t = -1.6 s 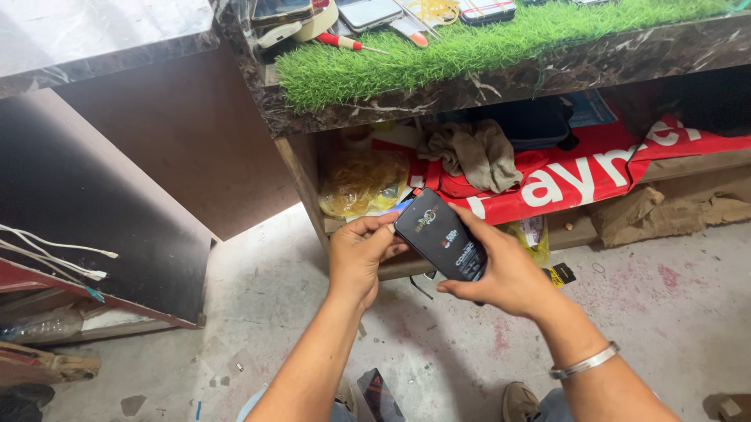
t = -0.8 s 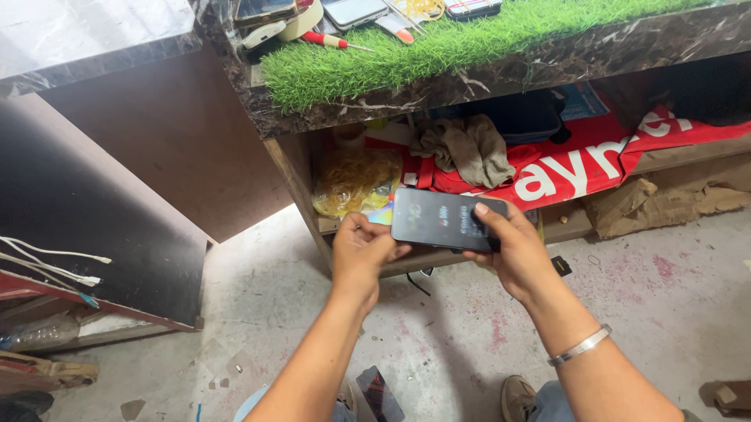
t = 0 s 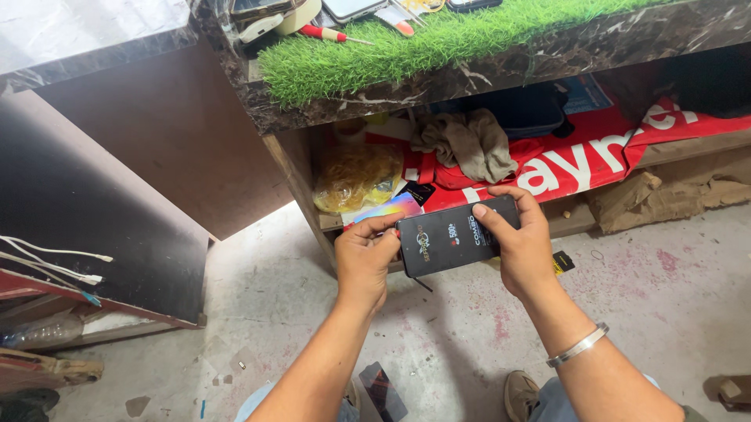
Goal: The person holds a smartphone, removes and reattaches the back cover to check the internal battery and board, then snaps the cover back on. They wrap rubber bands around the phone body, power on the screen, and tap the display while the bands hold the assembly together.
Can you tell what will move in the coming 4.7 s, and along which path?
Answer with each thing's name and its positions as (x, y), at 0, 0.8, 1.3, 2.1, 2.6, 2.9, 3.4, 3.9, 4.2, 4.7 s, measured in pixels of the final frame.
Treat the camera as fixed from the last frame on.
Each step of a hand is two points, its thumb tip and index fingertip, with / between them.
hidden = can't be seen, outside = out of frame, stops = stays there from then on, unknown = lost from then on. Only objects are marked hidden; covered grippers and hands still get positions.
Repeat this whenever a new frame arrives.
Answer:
smartphone body with screen and exposed battery: (459, 236) (471, 252) (462, 280) (443, 237) (439, 242) (425, 255) (425, 259) (433, 260) (444, 262) (453, 227)
left hand: (396, 231)/(401, 218) (410, 265)/(423, 233) (445, 298)/(458, 257) (423, 258)/(429, 220) (423, 255)/(410, 203) (402, 242)/(393, 193) (392, 234)/(392, 204) (382, 224)/(390, 220) (386, 230)/(388, 211) (392, 241)/(396, 199)
right hand: (480, 210)/(491, 190) (482, 224)/(488, 193) (463, 247)/(459, 218) (444, 230)/(447, 210) (437, 235)/(444, 212) (423, 248)/(430, 220) (420, 253)/(429, 225) (428, 262)/(433, 219) (442, 262)/(434, 226) (486, 215)/(484, 195)

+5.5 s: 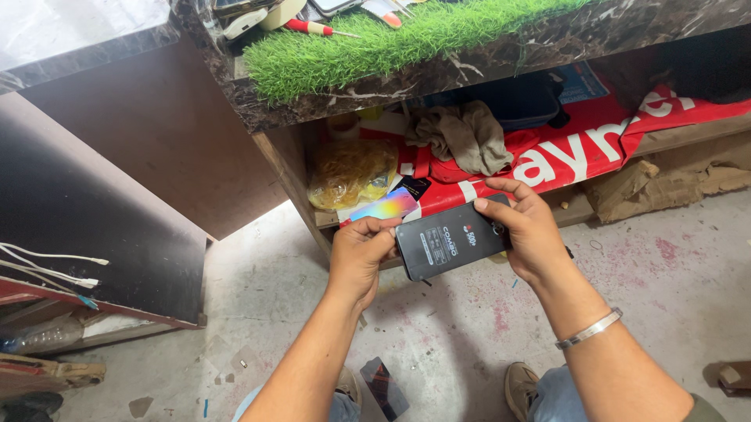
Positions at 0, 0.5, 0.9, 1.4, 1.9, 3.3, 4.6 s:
smartphone body with screen and exposed battery: (454, 238) (456, 249) (451, 275) (460, 268) (449, 257) (405, 218) (406, 214)
black phone back frame cover: hidden hidden hidden hidden (458, 256) (405, 214) (406, 212)
left hand: (394, 231)/(398, 225) (392, 252)/(405, 229) (410, 268)/(424, 238) (457, 311)/(441, 230) (455, 284)/(446, 213) (372, 216)/(423, 195) (368, 213)/(421, 195)
right hand: (483, 204)/(488, 181) (480, 212)/(482, 183) (464, 236)/(458, 197) (455, 239)/(455, 213) (507, 182)/(472, 201) (431, 242)/(434, 237) (433, 236)/(439, 229)

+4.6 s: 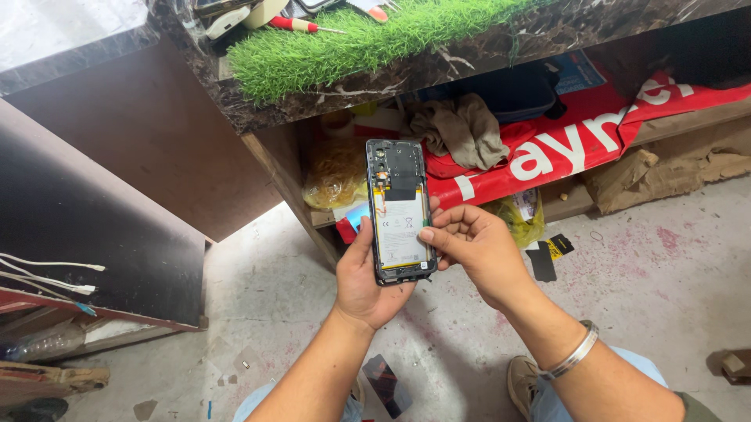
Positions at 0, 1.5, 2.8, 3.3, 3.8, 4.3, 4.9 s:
smartphone body with screen and exposed battery: (400, 212) (443, 239) (419, 225) (401, 214) (396, 212) (398, 212) (407, 224)
black phone back frame cover: (400, 210) (448, 236) (424, 218) (405, 196) outside outside outside
left hand: (362, 213)/(415, 192) (415, 235)/(460, 235) (400, 223)/(427, 208) (367, 208)/(421, 198) (352, 206)/(409, 180) (363, 208)/(413, 177) (379, 219)/(417, 199)
right hand: (429, 233)/(434, 226) (445, 222)/(446, 217) (436, 245)/(438, 223) (427, 270)/(420, 252) (461, 24)/outside (485, 53)/(491, 35) (433, 205)/(433, 192)

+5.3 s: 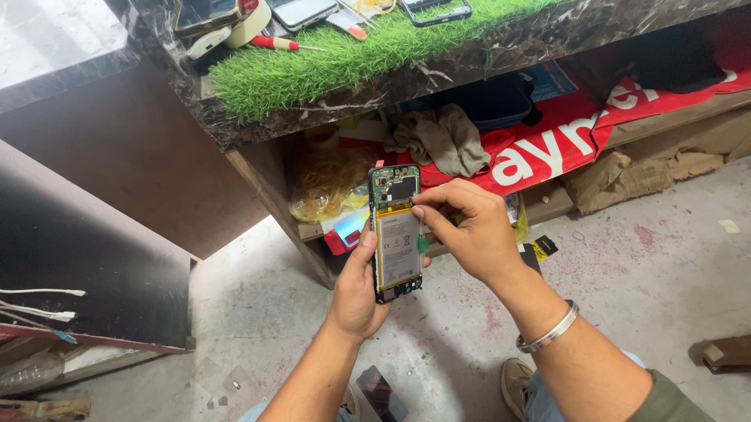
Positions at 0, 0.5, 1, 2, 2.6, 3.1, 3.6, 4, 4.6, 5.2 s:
smartphone body with screen and exposed battery: (397, 233) (402, 237) (403, 236) (409, 241) (407, 243) (405, 242) (403, 242) (405, 246) (408, 250) (398, 244)
left hand: (369, 229)/(401, 205) (374, 229)/(408, 207) (372, 228)/(419, 212) (380, 234)/(410, 210) (387, 238)/(398, 201) (385, 239)/(390, 202) (384, 235)/(389, 205) (389, 236)/(394, 215) (390, 243)/(400, 219) (361, 237)/(406, 226)
right hand: (421, 211)/(418, 201) (429, 212)/(431, 199) (428, 203)/(422, 188) (410, 216)/(406, 199) (412, 216)/(407, 202) (410, 220)/(401, 205) (421, 225)/(396, 210) (433, 237)/(401, 222) (431, 237)/(398, 219) (432, 233)/(391, 212)

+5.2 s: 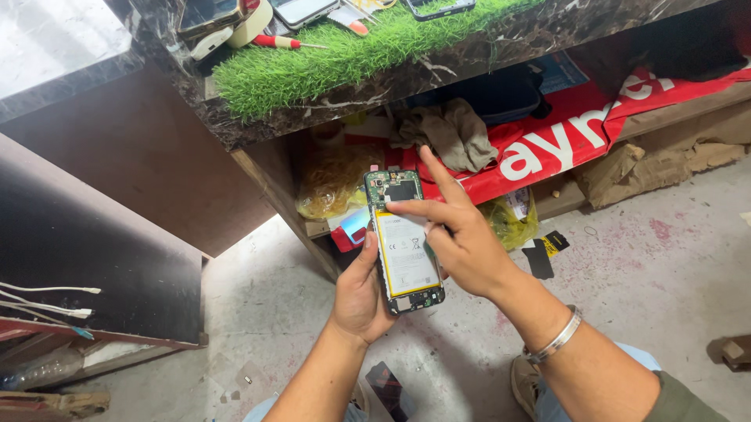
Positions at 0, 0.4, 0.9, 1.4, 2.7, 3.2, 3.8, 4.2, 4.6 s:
smartphone body with screen and exposed battery: (404, 241) (404, 245) (385, 231) (397, 235) (379, 244) (374, 239) (365, 237) stops
black phone back frame cover: (440, 6) (440, 6) (440, 6) (440, 6) (440, 6) (421, 32) (368, 229) (367, 234) (366, 236)
left hand: (366, 234)/(412, 223) (367, 231)/(417, 219) (350, 220)/(395, 193) (398, 249)/(397, 201) (330, 221)/(380, 185) (325, 213)/(374, 184) (302, 216)/(365, 181) (313, 211)/(371, 184) (319, 216)/(365, 184)
right hand: (438, 229)/(396, 209) (435, 230)/(394, 212) (427, 222)/(413, 195) (423, 222)/(429, 220) (415, 25)/outside (441, 102)/(485, 39) (391, 293)/(417, 225) (378, 315)/(404, 237) (382, 298)/(390, 222)

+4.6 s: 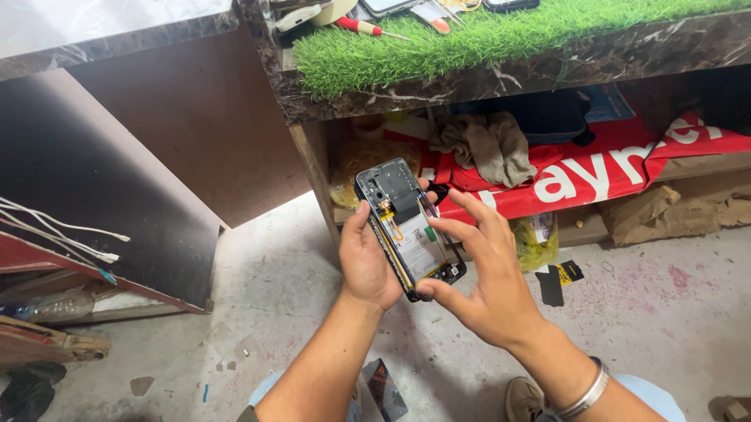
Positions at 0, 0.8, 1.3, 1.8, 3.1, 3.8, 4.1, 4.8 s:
left hand: (363, 201)/(411, 178) (364, 206)/(403, 186) (364, 206)/(399, 188) (368, 206)/(405, 189) (373, 205)/(408, 191) (371, 208)/(409, 193) (370, 205)/(423, 190) (366, 202)/(422, 182)
right hand: (415, 290)/(434, 218) (389, 269)/(394, 215) (388, 267)/(395, 213) (389, 265)/(397, 214) (387, 259)/(400, 213) (388, 265)/(397, 218) (441, 219)/(442, 196) (440, 231)/(443, 216)

